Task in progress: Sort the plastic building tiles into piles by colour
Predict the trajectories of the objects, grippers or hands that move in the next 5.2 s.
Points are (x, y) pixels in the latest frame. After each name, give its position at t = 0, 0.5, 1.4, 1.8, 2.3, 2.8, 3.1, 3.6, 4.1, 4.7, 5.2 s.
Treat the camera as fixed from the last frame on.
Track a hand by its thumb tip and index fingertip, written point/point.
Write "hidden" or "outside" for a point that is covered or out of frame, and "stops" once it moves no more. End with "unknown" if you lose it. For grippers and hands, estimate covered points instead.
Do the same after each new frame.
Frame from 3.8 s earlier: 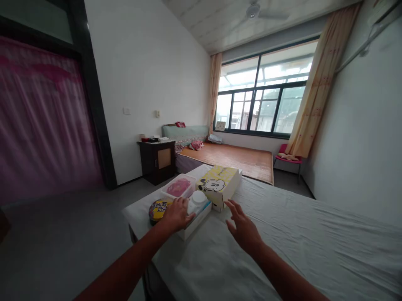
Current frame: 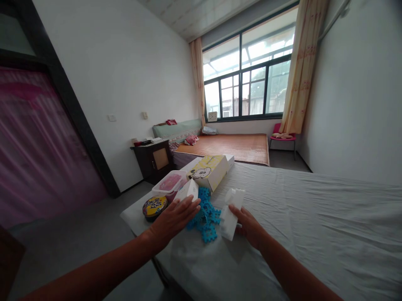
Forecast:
small white box base: (187, 193) (185, 187) (226, 210) (236, 200) (242, 171) (243, 174) stops
white moulded insert lid: (231, 212) (234, 211) (233, 191) (238, 191) (242, 167) stops
round black tin base: (155, 212) (155, 212) (155, 212) (155, 212) (155, 212) (155, 212) (155, 212) (154, 216) (185, 216) (188, 199) (192, 196)
round yellow tin lid: (155, 205) (155, 205) (155, 205) (155, 205) (155, 205) (155, 205) (155, 205) (152, 210) (187, 208) (212, 190) (233, 201)
white lattice tiles: hidden hidden hidden hidden hidden hidden hidden hidden hidden (191, 196) (202, 200)
left hand: (189, 215)/(200, 208) (181, 213)/(200, 209) (228, 218)/(212, 193) (238, 211)/(224, 187) (244, 173)/(234, 165) (263, 201)/(253, 173) (169, 206)/(150, 190) (161, 217)/(141, 204) (194, 227)/(179, 195) (191, 211)/(184, 186) (189, 209)/(196, 184)
right hand: (231, 205)/(226, 207) (233, 204)/(229, 206) (236, 186)/(232, 183) (242, 191)/(252, 203) (260, 205)/(265, 216) (264, 209)/(268, 217) (260, 209)/(264, 219) (209, 222)/(216, 231) (183, 223)/(190, 193) (209, 185)/(213, 182) (230, 200)/(235, 193)

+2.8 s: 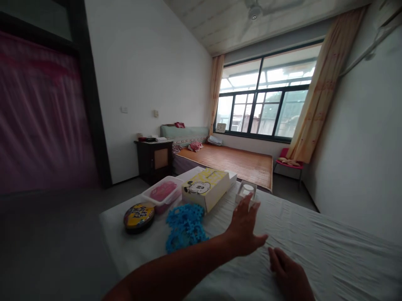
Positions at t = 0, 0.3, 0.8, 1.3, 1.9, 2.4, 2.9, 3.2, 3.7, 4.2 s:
round black tin base: (139, 222) (139, 222) (137, 228) (171, 239) (180, 216) (184, 213) (194, 209) (195, 204) (190, 205) (195, 211)
round yellow tin lid: (139, 214) (139, 214) (137, 220) (177, 230) (210, 214) (232, 234) (235, 234) (235, 234) (236, 234) (236, 230)
white lattice tiles: hidden hidden hidden hidden (185, 212) (195, 219) (198, 226) (204, 229) stops
left hand: (270, 244)/(261, 204) (155, 221)/(139, 197) (144, 231)/(126, 209) (179, 257)/(170, 211) (179, 233)/(178, 200) (178, 229)/(192, 200) (186, 223)/(204, 199) (186, 216)/(205, 196) (186, 219)/(197, 192) (189, 231)/(199, 192)
right hand: (268, 253)/(271, 264) (263, 253)/(267, 267) (198, 258)/(204, 271) (166, 250)/(184, 211) (207, 208)/(211, 202) (228, 232)/(234, 222) (227, 237)/(235, 222) (228, 237)/(236, 222) (229, 237)/(237, 222) (231, 231)/(237, 216)

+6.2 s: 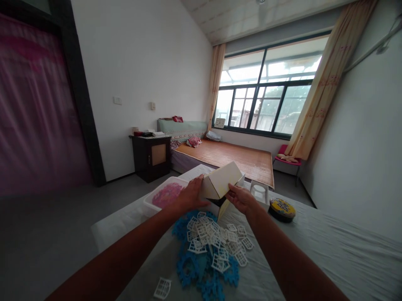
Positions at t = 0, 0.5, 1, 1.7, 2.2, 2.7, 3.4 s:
yellow Mickey shoebox lid: (222, 180) (207, 160) (199, 158) (187, 153) (194, 158) (190, 159) (295, 196)
white shoebox base: (221, 206) (215, 198) (216, 193) (224, 185) (215, 196) (212, 217) (312, 262)
grey tiles: hidden (213, 192) (216, 194) (220, 194) (216, 261) (253, 295) (253, 295)
left hand: (208, 206)/(206, 177) (201, 181)/(191, 168) (198, 181)/(186, 171) (185, 174)/(173, 166) (188, 180)/(174, 167) (184, 182)/(170, 168) (260, 224)/(265, 193)
right hand: (227, 182)/(228, 184) (226, 189)/(227, 195) (229, 191)/(229, 192) (234, 198)/(250, 173) (234, 221)/(245, 193) (238, 231)/(241, 210) (365, 259)/(354, 247)

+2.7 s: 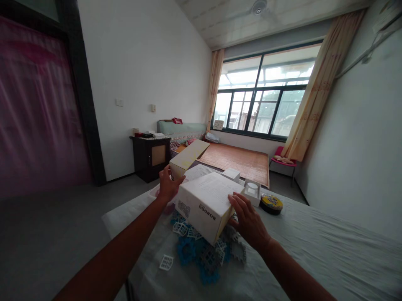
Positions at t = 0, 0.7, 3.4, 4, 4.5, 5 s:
yellow Mickey shoebox lid: (190, 157) (270, 184) (310, 239) (303, 212) (297, 208) (297, 208)
white shoebox base: (207, 205) (284, 240) (308, 278) (299, 234) (295, 232) (295, 232)
left hand: (184, 177)/(172, 165) (245, 208)/(249, 182) (298, 250)/(287, 237) (280, 249)/(279, 237) (225, 176)/(218, 170) (232, 181)/(220, 170)
right hand: (229, 216)/(231, 197) (327, 235)/(324, 230) (330, 243)/(314, 246) (320, 215)/(311, 219) (331, 227)/(339, 222) (330, 241)/(333, 232)

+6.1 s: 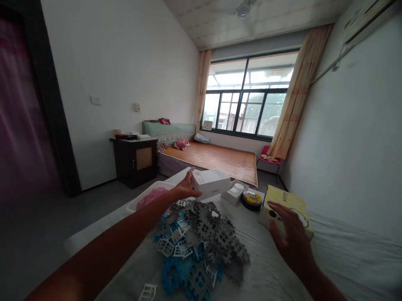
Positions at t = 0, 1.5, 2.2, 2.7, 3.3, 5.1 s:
white phone box base: (212, 188) (198, 210) (203, 196) (214, 202) (240, 239) (221, 188)
white phone box lid: (211, 181) hidden (281, 245) (281, 244) (283, 220) (222, 182)
lime green tiles: hidden (196, 203) (207, 234) stops
left hand: (202, 196)/(193, 170) (191, 225)/(202, 190) (190, 219)/(212, 211) (186, 221)/(215, 226) (217, 256)/(214, 198) (217, 192)/(215, 177)

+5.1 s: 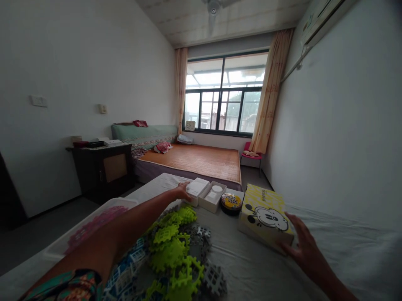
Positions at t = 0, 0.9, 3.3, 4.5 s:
white phone box base: (197, 196) (205, 209) stops
white phone box lid: (197, 189) (205, 199) stops
clear plastic container: (94, 237) (95, 248) (158, 210) outside
clear plastic lid: (93, 227) (92, 236) (319, 278) outside
red tiles: (94, 230) (93, 239) (167, 243) (169, 278)
left hand: (192, 202)/(190, 184) (82, 241)/(78, 213) (151, 226)/(157, 218) outside
right hand: (281, 241)/(286, 219) (264, 252)/(257, 230) outside outside

